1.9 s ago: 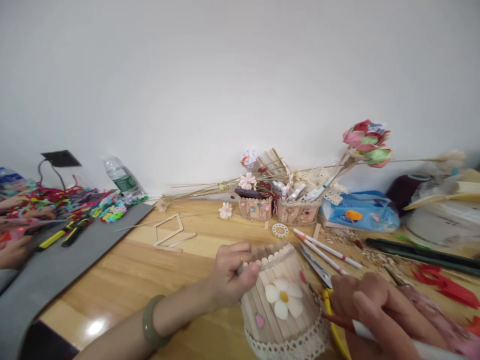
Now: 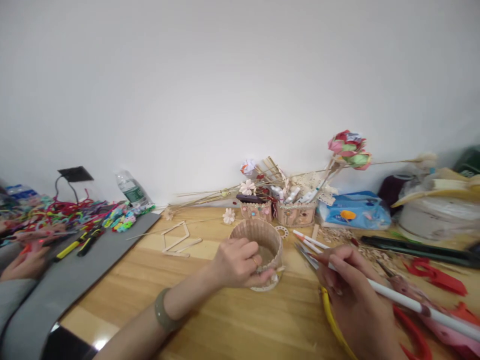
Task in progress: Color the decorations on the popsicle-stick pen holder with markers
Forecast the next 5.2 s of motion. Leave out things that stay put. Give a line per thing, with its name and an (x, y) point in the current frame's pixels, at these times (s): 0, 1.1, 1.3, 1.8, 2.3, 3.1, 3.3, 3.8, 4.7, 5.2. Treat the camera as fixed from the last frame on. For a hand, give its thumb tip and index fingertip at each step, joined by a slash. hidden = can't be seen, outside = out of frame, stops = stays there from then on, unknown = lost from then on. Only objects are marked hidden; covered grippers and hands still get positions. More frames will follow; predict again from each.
popsicle-stick pen holder: (259, 252) (260, 247) (260, 247) (260, 247) (260, 247) (289, 253) (291, 236) (302, 238) (295, 241) (303, 235)
white marker with dark red bands: (390, 294) (388, 314) (383, 314) (358, 305) (350, 296) (378, 258) (348, 246) (354, 254) (335, 265) (352, 253)
small white marker cap: (275, 277) (275, 270) (277, 276) (276, 279) (280, 281) (332, 213) (332, 208) (363, 207) (350, 221) (365, 213)
left hand: (273, 270)/(253, 267) (280, 275)/(280, 271) (282, 282)/(284, 275) (281, 285)/(285, 282) (290, 289)/(290, 288) (272, 245)/(267, 249) (274, 229)/(273, 235) (275, 246)/(276, 230) (277, 247)/(276, 243) (235, 217)/(235, 224)
right hand: (328, 253)/(333, 274) (340, 275)/(333, 305) (331, 276)/(329, 308) (312, 267)/(304, 297) (311, 261)/(308, 294) (344, 233)/(332, 221) (324, 251)/(333, 214) (304, 269)/(339, 216) (295, 273)/(318, 233) (306, 261)/(341, 217)

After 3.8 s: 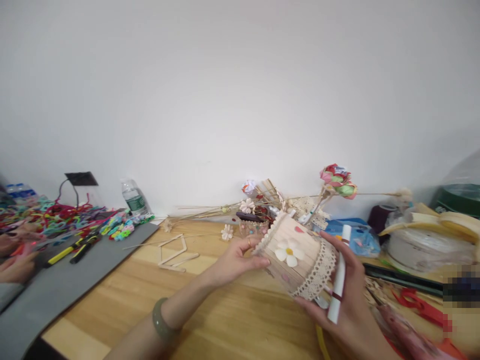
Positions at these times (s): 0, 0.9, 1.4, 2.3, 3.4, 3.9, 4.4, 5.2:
popsicle-stick pen holder: (295, 258) (288, 260) (296, 255) (303, 264) (273, 283) (269, 291) (267, 270) (218, 243)
white marker with dark red bands: (340, 275) (323, 285) (339, 274) hidden hidden hidden (320, 279) (354, 286)
small white marker cap: (347, 233) (336, 245) (349, 238) hidden hidden hidden hidden (294, 259)
left hand: (271, 263)/(273, 249) (272, 264)/(272, 260) (237, 233)/(236, 240) (259, 251)/(264, 233) (242, 221)/(269, 235) (251, 242)/(261, 246) (250, 261)/(259, 254) (204, 253)/(214, 253)
right hand: (296, 288)/(327, 239) (288, 293)/(308, 253) (299, 281)/(329, 241) (319, 261)/(292, 245) unknown

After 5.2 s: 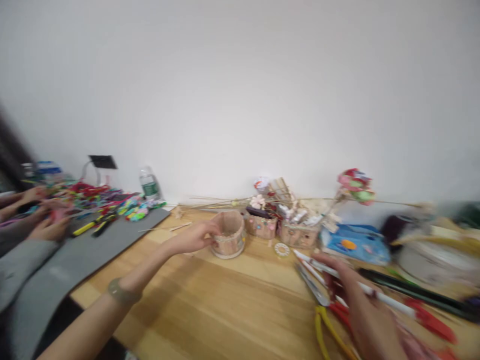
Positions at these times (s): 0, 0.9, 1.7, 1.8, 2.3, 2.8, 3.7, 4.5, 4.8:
popsicle-stick pen holder: (227, 234) (252, 255) (288, 304) (288, 305) (286, 297) (280, 289) (274, 286) (273, 291) (272, 290)
white marker with dark red bands: (360, 287) (361, 289) (398, 306) (381, 300) (370, 288) (328, 285) (316, 213) (299, 218) (296, 219)
small white marker cap: (301, 256) (307, 253) (445, 298) (419, 282) (384, 252) hidden hidden hidden hidden
left hand: (214, 241)/(223, 243) (249, 230)/(244, 244) (302, 266)/(288, 288) (303, 267)/(289, 288) (299, 259)/(283, 278) (288, 252)/(278, 269) (269, 247)/(265, 263) (264, 252)/(260, 270) (263, 256)/(263, 273)
right hand: (329, 260)/(309, 259) (335, 265)/(319, 264) (337, 273)/(349, 312) (331, 272)/(345, 311) (334, 262)/(345, 304) (301, 294)/(297, 296) (321, 205)/(323, 208) (304, 218)/(306, 212) (296, 235)/(291, 239)

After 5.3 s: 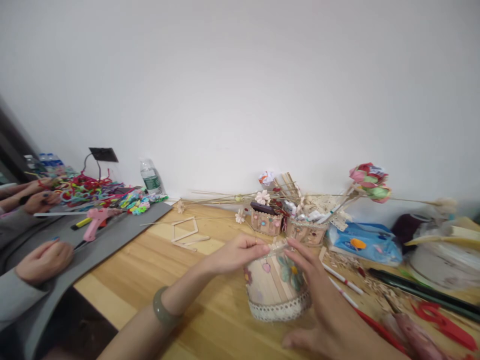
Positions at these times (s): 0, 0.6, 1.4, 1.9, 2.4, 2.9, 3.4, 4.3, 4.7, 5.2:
popsicle-stick pen holder: (276, 284) (283, 291) (282, 277) (280, 281) stops
scissors with red and yellow handles: (371, 322) (371, 322) (371, 322) (371, 322) (371, 322) (371, 322) (375, 326) (399, 297) (370, 284) (353, 275)
small dark red decorative sprig: hidden hidden hidden (278, 182) (297, 170) (281, 183) (193, 195) (290, 204) (300, 211) (305, 218)
left hand: (273, 246)/(267, 265) (272, 250)/(275, 259) (280, 301)/(270, 294) (269, 227)/(270, 230) (296, 176)/(303, 168) (277, 182)/(281, 177) (197, 197)/(179, 194) (291, 205)/(290, 203) (303, 216)/(299, 214) (310, 223)/(306, 221)
right hand: (279, 334)/(285, 253) (292, 322)/(292, 262) (283, 202)/(283, 196) (278, 187)/(278, 178) (308, 173)/(297, 168) unknown

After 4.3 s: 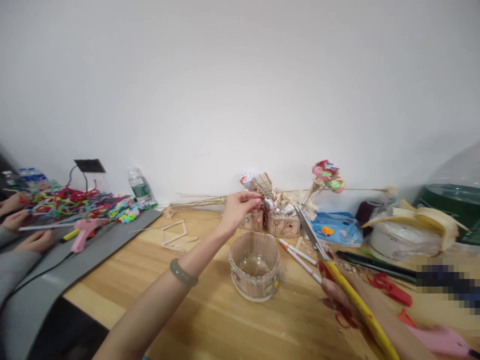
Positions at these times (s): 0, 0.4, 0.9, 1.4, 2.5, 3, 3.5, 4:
scissors with red and yellow handles: (324, 259) (307, 253) (300, 250) (325, 260) (315, 254) (299, 251) (298, 248) (295, 248)
small dark red decorative sprig: (262, 199) (269, 205) (271, 209) (285, 194) (288, 215) (274, 217) stops
left hand: (262, 200)/(262, 198) (271, 208)/(269, 207) (276, 214)/(273, 212) (277, 197)/(286, 197) (288, 221)/(288, 214) (278, 221)/(279, 215) (277, 223)/(279, 218) (275, 223)/(281, 222)
right hand: (312, 279)/(319, 287) (304, 264)/(310, 281) (294, 267)/(300, 275) (334, 273)/(330, 296) (301, 275)/(317, 267) (298, 272)/(310, 264) (293, 268)/(314, 263) (292, 263)/(312, 268)

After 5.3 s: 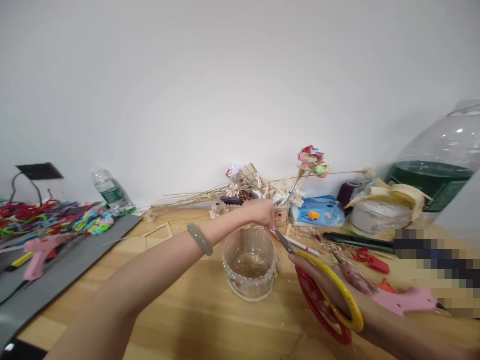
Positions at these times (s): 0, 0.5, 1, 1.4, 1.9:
popsicle-stick pen holder: (250, 263) (250, 263) (249, 265) (234, 259) (233, 263)
scissors with red and yellow handles: (294, 253) (305, 271) (318, 292) stops
small dark red decorative sprig: (274, 231) (284, 269) (284, 269) (268, 266) (246, 261)
left hand: (271, 230)/(271, 228) (279, 230)/(274, 240) (241, 266)/(233, 273) (231, 251)/(229, 255) (234, 250)/(236, 251)

